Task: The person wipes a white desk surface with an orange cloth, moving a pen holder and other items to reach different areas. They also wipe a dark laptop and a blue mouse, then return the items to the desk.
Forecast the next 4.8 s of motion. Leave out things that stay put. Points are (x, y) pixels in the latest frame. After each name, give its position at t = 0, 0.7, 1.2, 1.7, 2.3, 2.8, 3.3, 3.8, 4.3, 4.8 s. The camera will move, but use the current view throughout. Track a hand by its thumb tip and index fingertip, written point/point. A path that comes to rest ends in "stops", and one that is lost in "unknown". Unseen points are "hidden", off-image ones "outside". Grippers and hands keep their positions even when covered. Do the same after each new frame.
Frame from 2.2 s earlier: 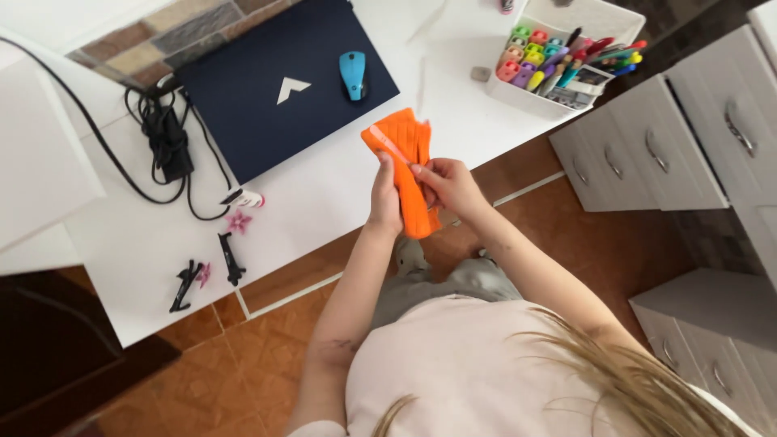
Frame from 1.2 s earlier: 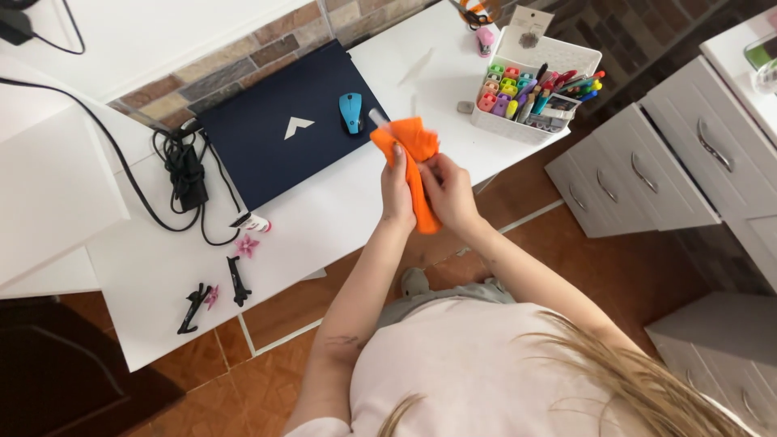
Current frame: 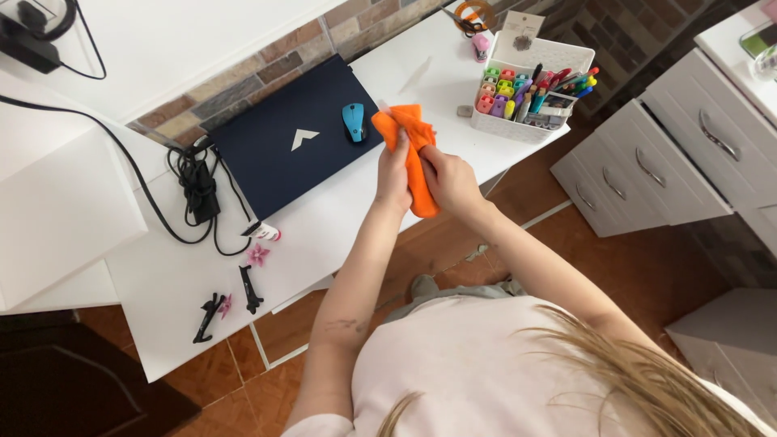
orange cloth: (410, 152) (410, 142) (422, 156) (398, 158) (450, 134) (467, 115) (473, 117) (426, 148) (379, 204) (371, 187)
translucent plastic stick: (396, 121) (412, 137) (410, 129) (406, 159) (571, 58) (519, 36) (511, 37) hidden hidden hidden
translucent plastic stick: (413, 120) (413, 120) (413, 120) (413, 120) (413, 120) (413, 120) (413, 120) (413, 120) (413, 120) (392, 151)
left hand: (406, 119)/(415, 117) (390, 110)/(404, 109) (425, 121)/(431, 126) (386, 128)/(390, 125) (433, 107)/(441, 110) (442, 91)/(448, 98) (448, 95)/(451, 100) (396, 131)/(400, 143) (346, 194)/(356, 201) (338, 174)/(360, 170)
right hand: (421, 160)/(422, 164) (430, 166)/(436, 172) (425, 162)/(433, 165) (420, 180)/(427, 182) (587, 42)/(586, 46) (516, 31)/(524, 30) (512, 30)/(501, 29) (449, 115)/(442, 108) (406, 147)/(417, 131) (399, 155)/(409, 145)

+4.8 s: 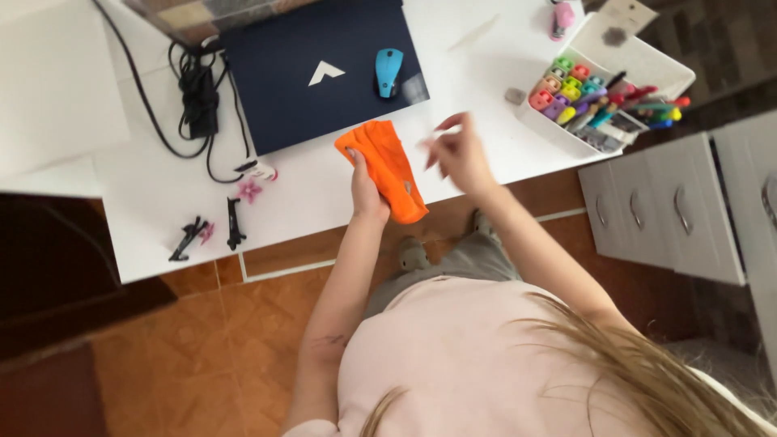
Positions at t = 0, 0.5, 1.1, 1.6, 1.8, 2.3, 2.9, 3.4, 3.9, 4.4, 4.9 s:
orange cloth: (386, 168) (391, 174) (388, 162) (382, 158) (390, 157) (380, 145) (371, 139) (395, 154) (418, 150) (505, 127) (519, 107)
translucent plastic stick: (421, 131) (387, 155) (384, 145) (392, 120) (371, 124) (360, 118) (374, 132) (384, 124) (409, 138) (589, 77) (623, 28)
left hand: (354, 145)/(380, 143) (378, 145)/(384, 137) (358, 139)/(387, 138) (348, 128)/(390, 118) (377, 130)/(391, 129) (354, 121)/(380, 113) (326, 117)/(366, 103) (376, 130)/(399, 115) (400, 125)/(405, 120) (504, 96)/(491, 94) (504, 74)/(487, 84)
right hand: (428, 140)/(443, 130) (404, 185)/(409, 183) (406, 180)/(411, 180) (414, 159)/(412, 179) (396, 169)/(399, 182) (396, 162)/(403, 168) (401, 170)/(412, 181) (408, 162)/(422, 176) (434, 165)/(436, 169) (641, 77)/(640, 70) (624, 23)/(633, 11)

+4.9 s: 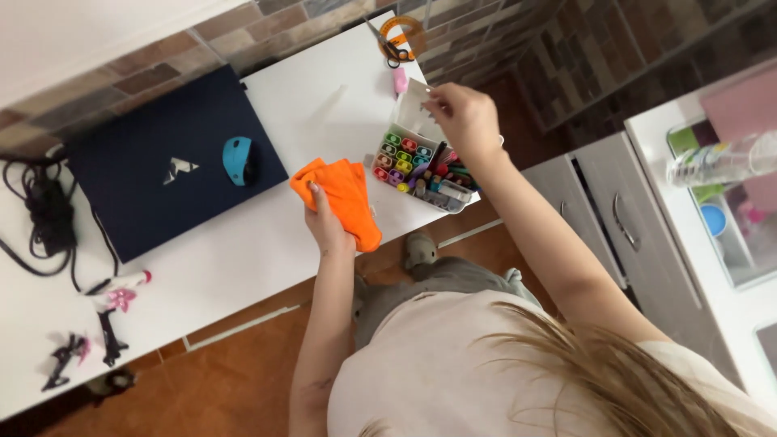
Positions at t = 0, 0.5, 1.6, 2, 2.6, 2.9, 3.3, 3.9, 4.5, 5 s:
orange cloth: (345, 198) (346, 197) (231, 279) (200, 286) (182, 256) (149, 256) (109, 263) (89, 273) (104, 258) (104, 258)
translucent plastic stick: (328, 106) (328, 106) (328, 106) (307, 124) (164, 247) (128, 252) (61, 250) (63, 246) (91, 234) (94, 241)
left hand: (313, 178)/(315, 176) (316, 179)/(323, 173) (169, 281)/(208, 263) (137, 278)/(184, 260) (113, 259)/(157, 224) (72, 252)/(104, 219) (41, 258)/(56, 225) (17, 275)/(42, 239) (25, 274)/(62, 233) (26, 264)/(64, 229)
right hand: (427, 104)/(429, 95) (416, 114)/(412, 109) (311, 148)/(306, 125) (331, 144)/(322, 137) (205, 252)/(206, 243) (168, 263)/(185, 259) (123, 259)/(142, 258) (134, 256)/(144, 251) (144, 258)/(165, 260) (144, 258)/(171, 258)

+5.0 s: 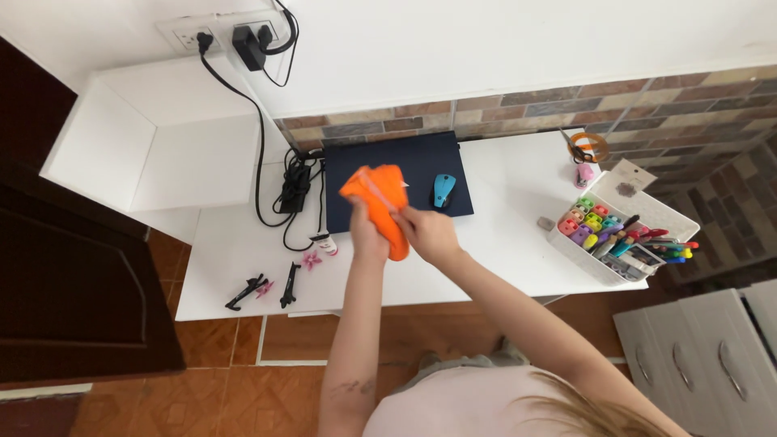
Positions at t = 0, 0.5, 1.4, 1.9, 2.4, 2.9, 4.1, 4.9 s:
orange cloth: (381, 205) (382, 207) (414, 219) (478, 222) (521, 217) (528, 222) (511, 228) (510, 266)
translucent plastic stick: (379, 193) (381, 194) (412, 209) (650, 199) (613, 181) hidden hidden hidden
round orange protractor: (589, 148) (589, 148) (589, 148) (589, 148) (589, 148) (589, 148) (587, 133) (516, 221)
left hand: (350, 187)/(368, 179) (358, 188)/(369, 180) (394, 191)/(396, 189) (465, 192)/(460, 196) (499, 197)/(504, 195) (503, 205)/(510, 203) (487, 211)/(488, 212) (486, 230)/(491, 234)
right hand: (397, 218)/(409, 227) (398, 219)/(410, 226) (430, 234)/(436, 241) (657, 187)/(664, 187) (618, 182)/(623, 180) (666, 156)/(662, 157) (605, 129)/(606, 128) (536, 224)/(536, 213)

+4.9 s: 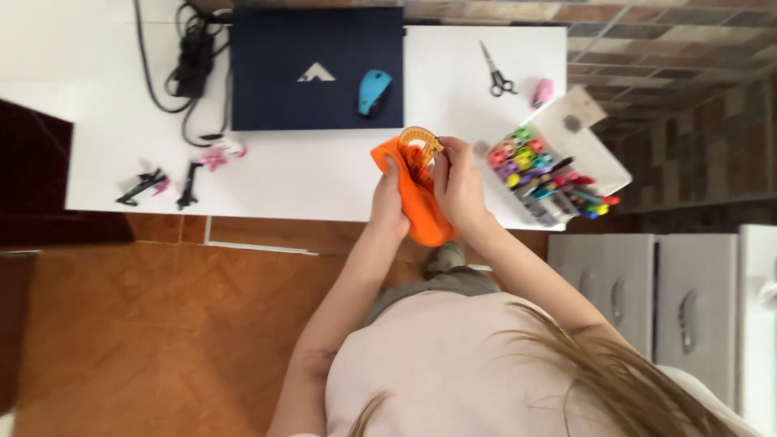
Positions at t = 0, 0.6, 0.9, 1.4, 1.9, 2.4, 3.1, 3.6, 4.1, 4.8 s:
orange cloth: (415, 197) (307, 210) (290, 222) (299, 237) (299, 224) (293, 219) (297, 214) (312, 220) (322, 215) (392, 188)
round orange protractor: (419, 149) (301, 186) (310, 212) (316, 214) (323, 232) (314, 218) (311, 211) (326, 220) (333, 209) (417, 213)
left hand: (391, 153)/(406, 155) (285, 176)/(297, 169) (285, 195)/(294, 194) (294, 202)/(306, 204) (297, 192)/(313, 186) (278, 180)/(297, 188) (290, 182)/(301, 180) (312, 190)/(318, 186) (317, 184)/(322, 172) (387, 156)/(387, 160)
right hand: (441, 156)/(444, 142) (314, 202)/(317, 183) (316, 201)/(319, 192) (314, 207)/(309, 184) (310, 228)/(302, 199) (311, 204)/(303, 181) (307, 205)/(320, 166) (322, 213)/(333, 178) (338, 204)/(346, 168) (418, 198)/(419, 186)

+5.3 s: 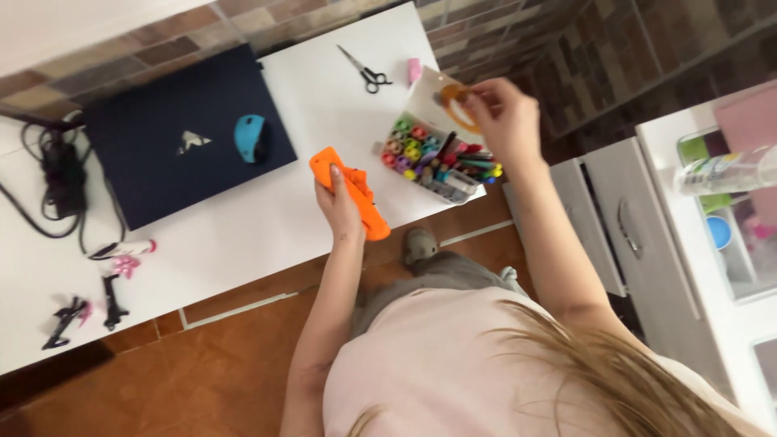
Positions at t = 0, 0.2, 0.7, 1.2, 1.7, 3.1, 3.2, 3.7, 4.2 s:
orange cloth: (352, 193) (361, 190) (359, 190) (350, 190) (326, 206) (315, 209) (319, 208) (284, 230) (239, 299)
round orange protractor: (463, 107) (442, 112) (442, 116) (453, 126) stops
black-handled scissors: (367, 73) (367, 73) (367, 73) (367, 73) (367, 73) (349, 55) (352, 29) (301, 211) (252, 272)
left hand: (331, 165)/(345, 177) (339, 162)/(341, 163) (338, 167)/(338, 164) (320, 170)/(334, 178) (292, 188)/(309, 193) (274, 202)/(292, 189) (271, 211)/(292, 186) (251, 204)/(268, 196) (218, 275)/(234, 258)
right hand: (470, 98)/(473, 95) (443, 108)/(446, 99) (435, 124)/(437, 107) (470, 53)/(477, 64) (415, 76)/(418, 44) (356, 66)/(361, 57) (347, 35)/(355, 37) (310, 231)/(327, 224) (252, 294)/(280, 300)

